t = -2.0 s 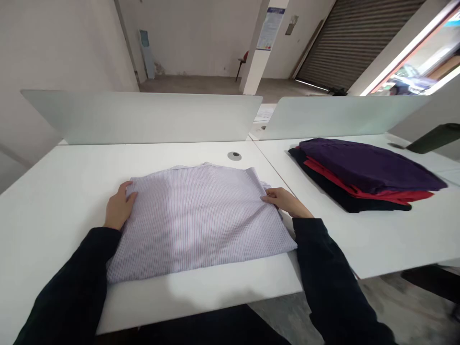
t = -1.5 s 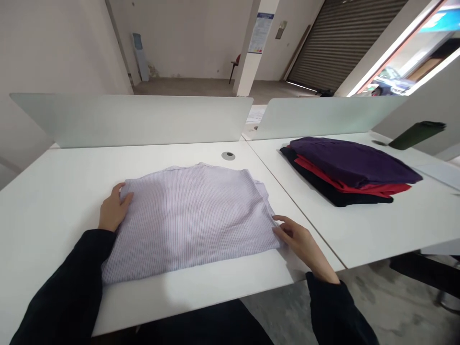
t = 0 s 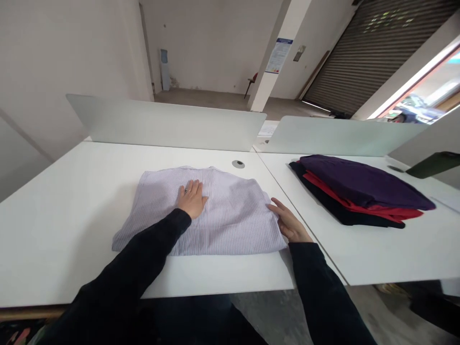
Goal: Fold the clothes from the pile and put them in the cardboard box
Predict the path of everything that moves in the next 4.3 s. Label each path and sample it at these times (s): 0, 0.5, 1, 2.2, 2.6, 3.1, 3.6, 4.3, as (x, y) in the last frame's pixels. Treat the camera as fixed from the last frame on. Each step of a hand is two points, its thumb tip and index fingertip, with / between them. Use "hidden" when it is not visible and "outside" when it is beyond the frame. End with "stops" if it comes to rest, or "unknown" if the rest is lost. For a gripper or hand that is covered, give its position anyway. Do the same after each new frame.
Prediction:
light lavender striped shirt: (203, 213) (206, 214) (206, 212) (174, 225) (187, 237) (180, 258) (108, 317) outside
left hand: (206, 197)/(201, 186) (204, 196)/(200, 185) (205, 261)/(204, 235) (151, 249)/(159, 250) (114, 270)/(120, 256) (139, 273)/(147, 252) outside unknown
right hand: (266, 205)/(269, 198) (270, 206)/(259, 215) unknown

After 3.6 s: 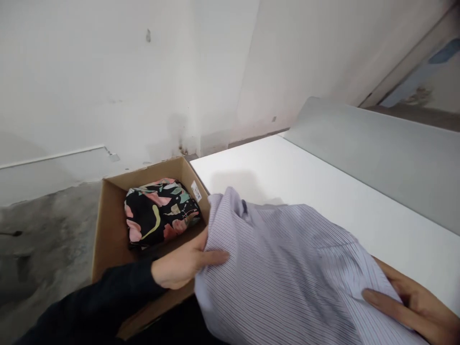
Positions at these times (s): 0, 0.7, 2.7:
light lavender striped shirt: (295, 278) (161, 210) hidden
left hand: (234, 257)/(233, 227) (122, 215)/(117, 202) outside
right hand: (339, 273)/(320, 244) (191, 197)/(187, 185) unknown

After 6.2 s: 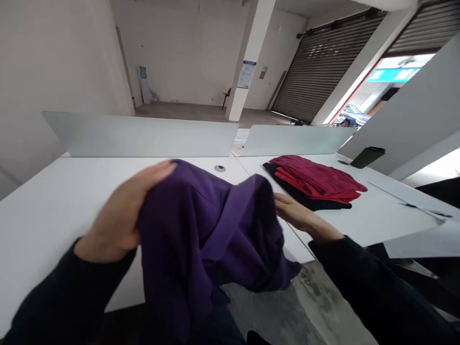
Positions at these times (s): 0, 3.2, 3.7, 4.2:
purple button-up shirt: (212, 235) hidden hidden (236, 235)

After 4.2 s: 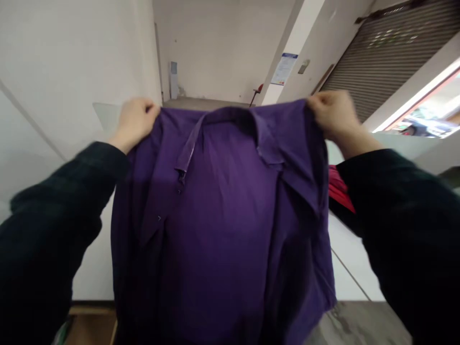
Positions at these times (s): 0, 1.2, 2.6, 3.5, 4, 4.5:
purple button-up shirt: (223, 230) (269, 341) hidden hidden hidden hidden
left hand: (156, 109)/(157, 117) (147, 107)/(147, 118) unknown
right hand: (310, 94)/(306, 108) (293, 123)/(291, 131) (251, 192)/(214, 197) (237, 114)/(234, 105) (229, 118)/(237, 104) (237, 132)/(230, 127)

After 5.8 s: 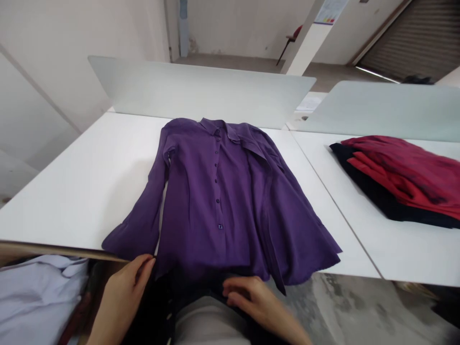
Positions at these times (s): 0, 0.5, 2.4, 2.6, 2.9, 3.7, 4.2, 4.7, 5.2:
purple button-up shirt: (219, 203) (221, 207) (217, 204) (217, 205) (218, 207) (220, 205) (221, 212) (222, 204) (217, 198)
left hand: (152, 262)/(153, 259) (155, 265)/(154, 280) (138, 255)/(141, 253) (144, 260)/(140, 256) unknown
right hand: (226, 290)/(221, 290) (228, 283)/(236, 307) (218, 176)/(214, 172) (221, 179)/(217, 177) (219, 188)/(214, 179) (226, 304)/(216, 296) (211, 305)/(231, 318) (230, 288)/(221, 286) (294, 192)/(284, 188)

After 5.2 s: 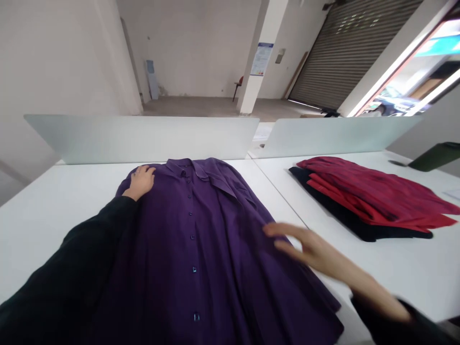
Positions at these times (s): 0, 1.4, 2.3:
purple button-up shirt: (195, 247) (192, 257) (192, 259)
left hand: (154, 175)/(155, 169) (179, 192)/(175, 181) (194, 205)/(191, 194)
right hand: (270, 239)/(259, 234) (261, 317)/(247, 303) (327, 303)/(317, 286)

